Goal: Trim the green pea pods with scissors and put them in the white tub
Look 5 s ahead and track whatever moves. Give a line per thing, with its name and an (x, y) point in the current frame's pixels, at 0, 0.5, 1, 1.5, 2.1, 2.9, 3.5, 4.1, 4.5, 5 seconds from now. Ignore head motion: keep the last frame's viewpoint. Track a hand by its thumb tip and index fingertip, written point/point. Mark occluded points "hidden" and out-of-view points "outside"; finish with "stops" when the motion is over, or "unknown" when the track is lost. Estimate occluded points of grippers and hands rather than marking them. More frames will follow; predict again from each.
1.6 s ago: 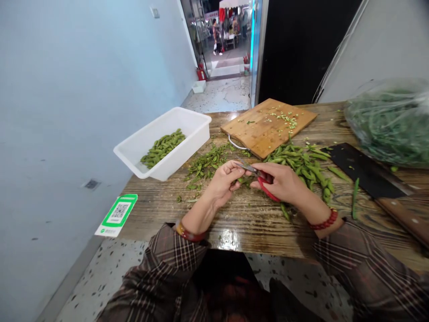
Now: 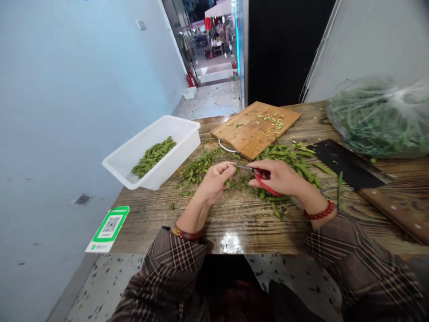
red-handled scissors: (257, 174) (255, 179) (255, 173) (251, 174) (250, 177) (304, 137) (322, 132) (314, 133) (307, 137) (269, 157)
left hand: (238, 167)/(238, 171) (242, 172)/(238, 177) (231, 166)/(227, 163) (237, 170)/(233, 168) (238, 173)/(233, 169) unknown
right hand: (249, 184)/(245, 169) (247, 188)/(245, 177) (247, 180)/(247, 169) (244, 185)/(243, 174) (244, 184)/(243, 174) (290, 135)/(290, 129) (311, 124)/(307, 123) (304, 126)/(302, 126) (296, 132)/(295, 129) (259, 162)/(259, 152)

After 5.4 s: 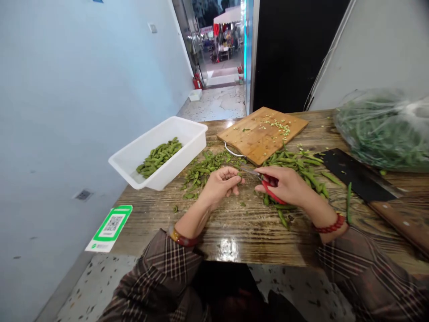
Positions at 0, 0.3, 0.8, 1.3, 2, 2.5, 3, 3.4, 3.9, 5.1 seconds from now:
red-handled scissors: (263, 180) (257, 186) (256, 186) (260, 180) (257, 185) (286, 158) (280, 161) (267, 180) (260, 184) (258, 183)
green pea pod: hidden hidden hidden hidden hidden (269, 198) (266, 194) (243, 173) (243, 177) (242, 178)
left hand: (244, 178)/(240, 177) (245, 182)/(243, 180) (246, 183)/(244, 182) (238, 174)/(234, 174) (245, 180)/(239, 178) (253, 180)/(251, 187) (264, 198)/(265, 197) (247, 174)/(245, 175) (250, 179)/(248, 177) (247, 178)/(241, 174)
right hand: (255, 189)/(253, 174) (251, 197)/(247, 180) (251, 196)/(248, 186) (252, 188)/(252, 175) (250, 194)/(248, 183) (274, 163)/(274, 153) (271, 167)/(269, 156) (258, 189)/(255, 174) (253, 194)/(250, 179) (250, 192)/(247, 182)

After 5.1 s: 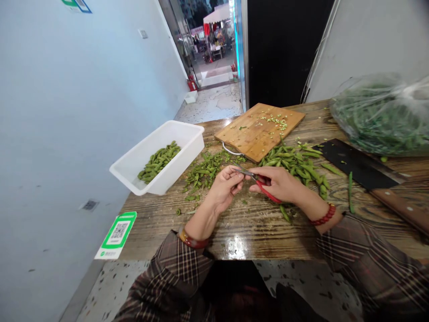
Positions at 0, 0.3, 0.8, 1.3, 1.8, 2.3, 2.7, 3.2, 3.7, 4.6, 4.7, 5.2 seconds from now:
red-handled scissors: (258, 180) (258, 179) (300, 143) (290, 148) (266, 172) (261, 177) (257, 181) (260, 176) (259, 178) (277, 157) (274, 159) (270, 169)
green pea pod: hidden hidden hidden hidden (241, 169) (240, 172) (243, 178) (236, 170) (240, 171) hidden hidden hidden
green pea pod: hidden hidden hidden hidden hidden hidden hidden hidden hidden (258, 177) (258, 177) (246, 169)
left hand: (247, 176)/(240, 173) (245, 176)/(239, 172) (255, 162)/(253, 165) (262, 175)/(263, 174) (246, 173)/(245, 173) (245, 175)/(243, 174) (249, 179)/(248, 178) (237, 170)/(233, 169) (242, 174)/(236, 173) (247, 175)/(250, 171) (253, 180)/(257, 175) (245, 174)/(241, 175)
right hand: (251, 190)/(247, 180) (252, 189)/(249, 179) (288, 143)/(285, 135) (279, 149)/(278, 140) (259, 182)/(256, 169) (253, 189)/(250, 172) (250, 191)/(247, 177) (252, 184)/(251, 171) (250, 187)/(249, 175) (266, 164)/(266, 156) (265, 166)/(265, 156) (261, 175)/(259, 163)

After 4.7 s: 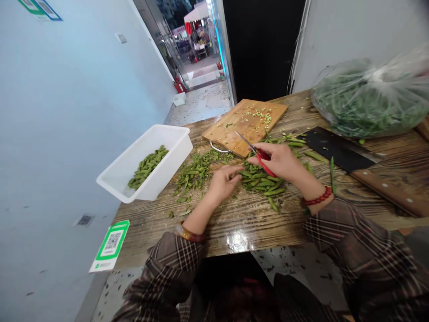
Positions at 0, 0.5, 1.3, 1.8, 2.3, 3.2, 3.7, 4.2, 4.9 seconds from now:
red-handled scissors: (257, 153) (254, 163) (247, 171) (245, 175) (246, 170) (261, 149) (257, 154) (250, 164) (246, 173)
green pea pod: (244, 173) (231, 166) (229, 169) (228, 172) (221, 165) (221, 180) hidden hidden hidden
green pea pod: hidden hidden hidden hidden hidden (244, 177) (243, 174) (222, 160) (223, 169)
left hand: (240, 176)/(244, 171) (230, 171)/(228, 172) (234, 174)/(233, 173) (233, 173)/(230, 176) (220, 166)/(217, 165) (229, 167)/(227, 166) (236, 177)/(237, 178) (221, 165)/(218, 170) (229, 170)/(229, 168)
right hand: (248, 161)/(249, 151) (246, 170)/(244, 158) (240, 180)/(238, 170) (241, 183)/(240, 175) (238, 180)/(237, 167) (250, 158)/(250, 148) (248, 160)/(247, 151) (243, 173)/(242, 160) (240, 181)/(238, 170)

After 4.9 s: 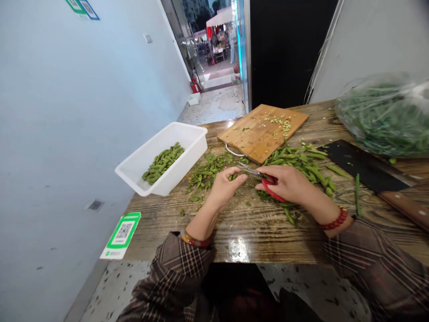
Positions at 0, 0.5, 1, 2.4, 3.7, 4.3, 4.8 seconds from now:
red-handled scissors: (263, 179) (261, 181) (264, 174) (283, 157) (265, 179) (259, 183) (258, 183)
green pea pod: (242, 173) (246, 180) (242, 174) (243, 186) hidden hidden hidden
green pea pod: hidden hidden hidden hidden (239, 172) (240, 179) (240, 181)
left hand: (248, 174)/(247, 172) (254, 179)/(254, 181) (242, 171)/(237, 173) (256, 173)/(254, 172) (244, 174)/(240, 173) (249, 177)/(247, 178) (248, 180)/(243, 181)
right hand: (257, 187)/(255, 175) (256, 191)/(252, 178) (257, 184)/(256, 174) (273, 161)/(272, 151) (257, 187)/(253, 173) (251, 192)/(246, 182) (251, 192)/(252, 189)

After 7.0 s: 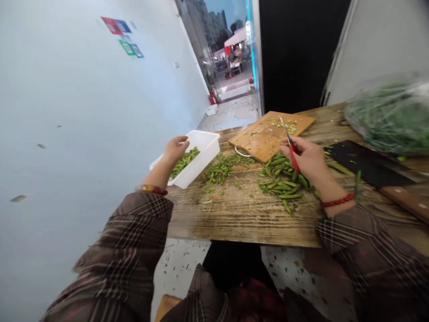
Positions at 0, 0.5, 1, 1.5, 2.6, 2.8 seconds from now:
red-handled scissors: (292, 148) (308, 134) (282, 147) (302, 153) (282, 179) (271, 188)
green pea pod: hidden hidden (263, 182) (239, 168) (242, 180) (240, 180)
left hand: (188, 143)/(187, 139) (286, 206)/(298, 200) (263, 185)/(267, 187) (244, 170)/(245, 165) (243, 179)/(246, 177) (243, 181)/(242, 184)
right hand: (278, 149)/(279, 142) (299, 129)/(295, 128) (274, 150)/(277, 142) (295, 152)/(300, 145) (276, 184)/(286, 169) (265, 194)/(273, 174)

